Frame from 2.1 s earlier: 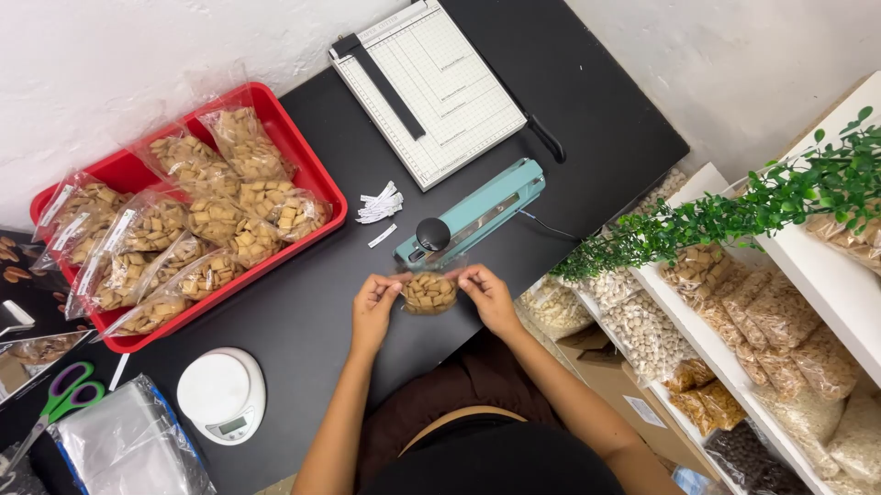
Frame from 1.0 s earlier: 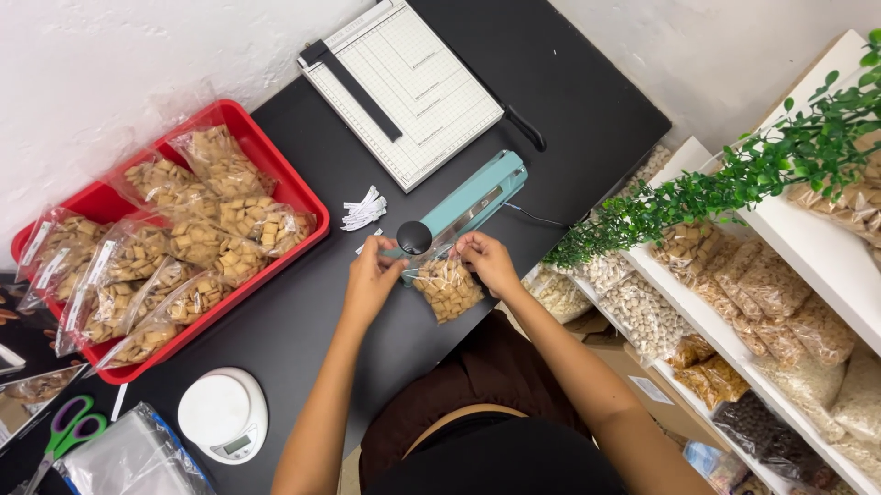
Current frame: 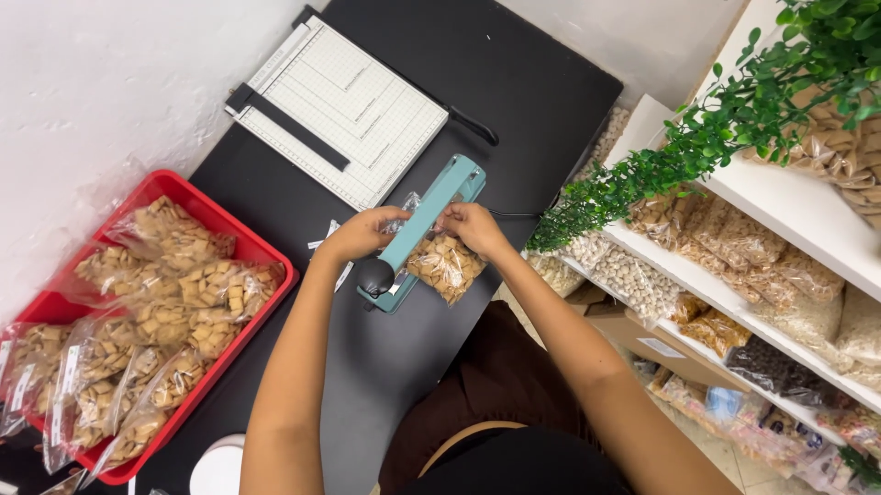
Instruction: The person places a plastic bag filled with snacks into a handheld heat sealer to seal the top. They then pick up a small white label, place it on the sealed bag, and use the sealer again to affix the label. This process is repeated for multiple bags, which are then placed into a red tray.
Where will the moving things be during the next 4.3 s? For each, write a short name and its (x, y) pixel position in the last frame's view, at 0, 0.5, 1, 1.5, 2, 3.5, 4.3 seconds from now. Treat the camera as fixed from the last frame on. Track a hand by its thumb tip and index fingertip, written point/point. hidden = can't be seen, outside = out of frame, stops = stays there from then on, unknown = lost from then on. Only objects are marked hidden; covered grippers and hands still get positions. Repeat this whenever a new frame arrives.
clear plastic bag of snacks: (443, 264) (446, 256) (444, 254) (445, 252) (447, 251) (453, 247) (453, 247)
left hand: (394, 241)/(413, 220) (394, 231)/(415, 208) (399, 228)/(417, 205) (394, 216)/(403, 188) (396, 213)/(392, 196) (400, 228)/(423, 205) (397, 229)/(419, 206)
right hand: (438, 220)/(436, 221) (448, 213)/(447, 209) (455, 267)/(460, 233) (454, 267)/(463, 234) (455, 266)/(465, 232) (463, 262)/(473, 229) (468, 263)/(481, 228)

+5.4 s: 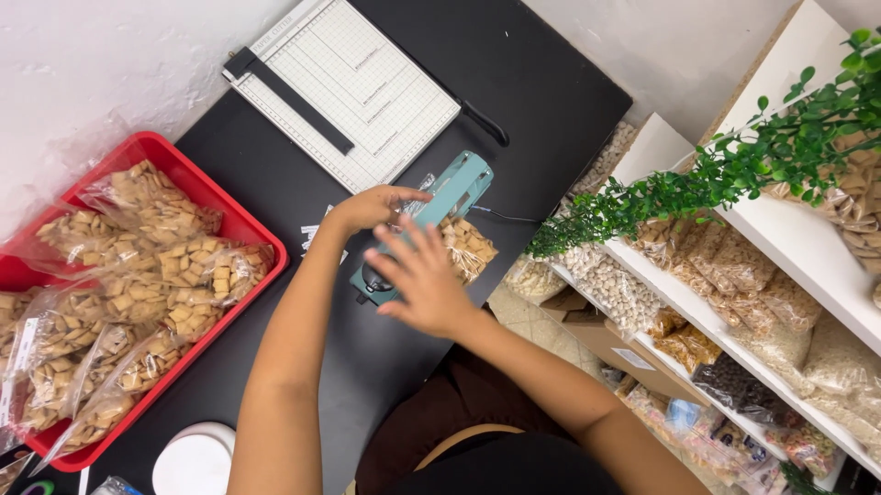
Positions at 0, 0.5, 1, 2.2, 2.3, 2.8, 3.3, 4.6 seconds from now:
clear plastic bag of snacks: (467, 247) (456, 246) (455, 243) (456, 243) (457, 244) (467, 245) (448, 248) (384, 326)
left hand: (405, 221)/(433, 196) (397, 220)/(430, 199) (399, 218)/(431, 197) (402, 218)/(431, 195) (401, 218)/(430, 196) (400, 219)/(428, 195) (391, 230)/(424, 205) (352, 317)/(352, 322)
right hand: (376, 316)/(365, 251) (365, 306)/(351, 271) (358, 306)/(350, 276) (359, 302)/(350, 276) (360, 302)/(351, 275) (381, 280)/(363, 251) (451, 277)/(494, 224) (396, 341)/(400, 293)

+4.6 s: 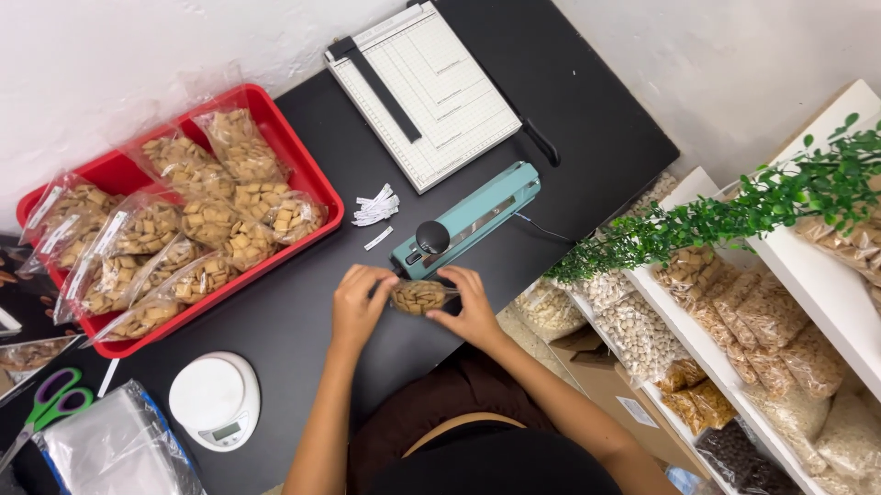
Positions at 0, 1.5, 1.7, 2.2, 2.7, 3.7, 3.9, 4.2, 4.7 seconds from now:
small white label strip: (379, 238) (436, 298) (438, 284) (433, 283) hidden hidden hidden hidden (424, 285)
left hand: (396, 277)/(395, 282) (416, 304)/(415, 300) (416, 296)/(415, 288) (409, 292)/(408, 284) (409, 297)/(403, 291) stops
right hand: (425, 315)/(439, 272) (443, 302)/(438, 291) (449, 294)/(446, 291) (436, 307)/(439, 291) (423, 321)/(426, 303) (422, 310)/(426, 290) (421, 310)/(422, 284) (417, 316)/(421, 291) (426, 320)/(434, 294)

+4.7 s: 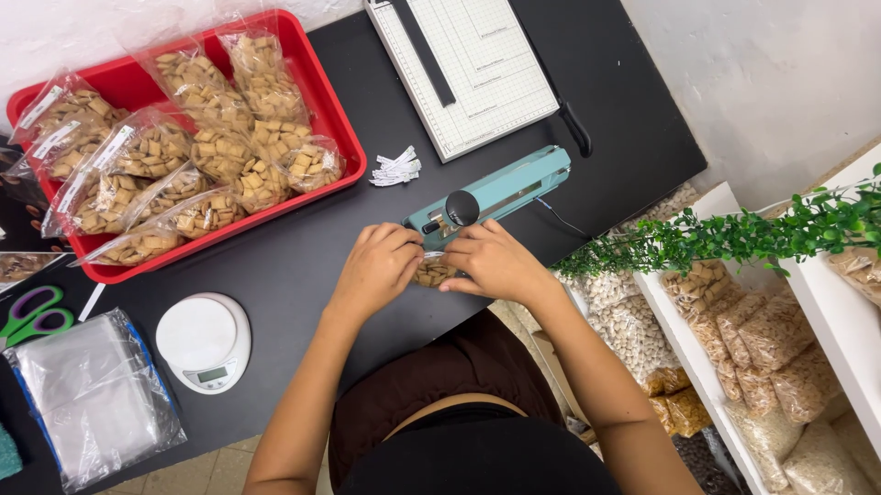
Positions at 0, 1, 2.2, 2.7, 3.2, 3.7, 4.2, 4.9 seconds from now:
small white label strip: (434, 254) (438, 260) (435, 258) (438, 257) (441, 257) (440, 258) (441, 254) (452, 252)
left hand: (419, 260)/(416, 257) (420, 262)/(418, 256) (412, 257)/(409, 254) (409, 242)/(398, 235) (418, 253)/(423, 246) (414, 255)/(419, 243) (410, 245)/(410, 247) (422, 248)/(422, 255)
right hand: (439, 290)/(449, 264) (453, 272)/(451, 262) (457, 264)/(453, 262) (476, 254)/(481, 251) (464, 270)/(466, 258) (470, 263)/(470, 254) (472, 256)/(473, 258) (480, 246)/(484, 240)

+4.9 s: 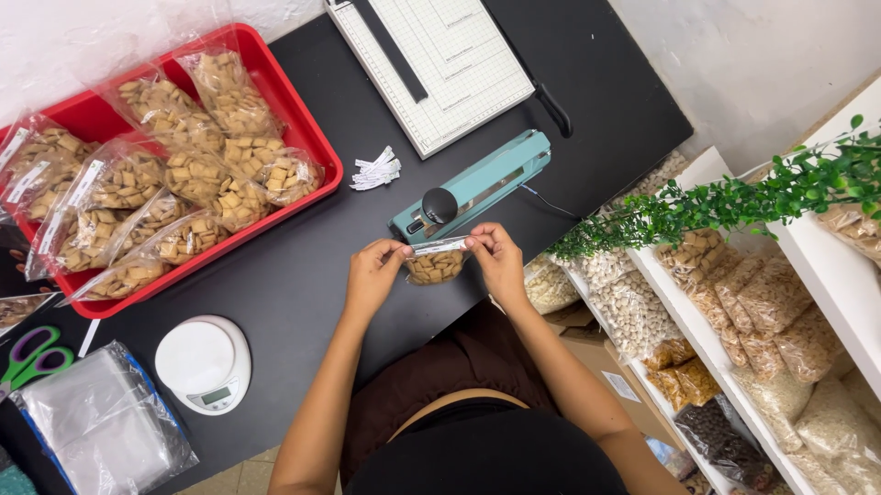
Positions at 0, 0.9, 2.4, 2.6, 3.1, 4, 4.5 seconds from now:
clear plastic bag of snacks: (436, 263) (463, 249) (484, 224) (487, 224) (496, 226) stops
small white label strip: (438, 247) (461, 231) (469, 206) (476, 205) (490, 212) hidden hidden
left hand: (408, 247)/(409, 254) (426, 239)/(432, 246) (447, 246)/(449, 249) (471, 259)/(457, 248) (496, 275)/(467, 231) (513, 263)/(501, 250) (512, 260)/(501, 246)
right hand: (466, 239)/(470, 232) (492, 220)/(498, 214) (503, 187)/(511, 188) (506, 189)/(514, 191) (517, 208)/(530, 207) (507, 180)/(518, 180) (512, 181)/(521, 178)

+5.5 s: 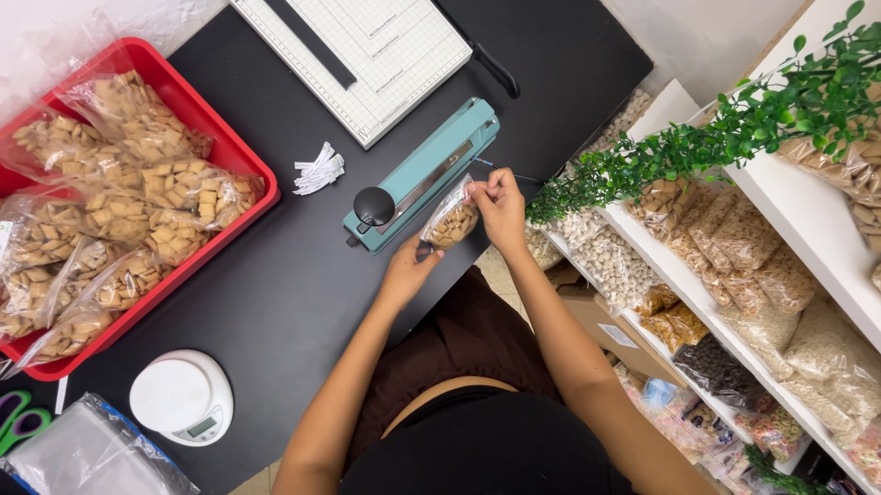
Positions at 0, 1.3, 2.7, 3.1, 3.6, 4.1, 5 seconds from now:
left hand: (444, 252)/(428, 232) (438, 216)/(440, 209) (326, 203)/(345, 181) (393, 208)/(389, 186) (388, 218)/(383, 196) (385, 223)/(380, 201) (380, 220)/(377, 197)
right hand: (471, 184)/(489, 184) (466, 193)/(461, 190) (444, 160)/(442, 169) stops

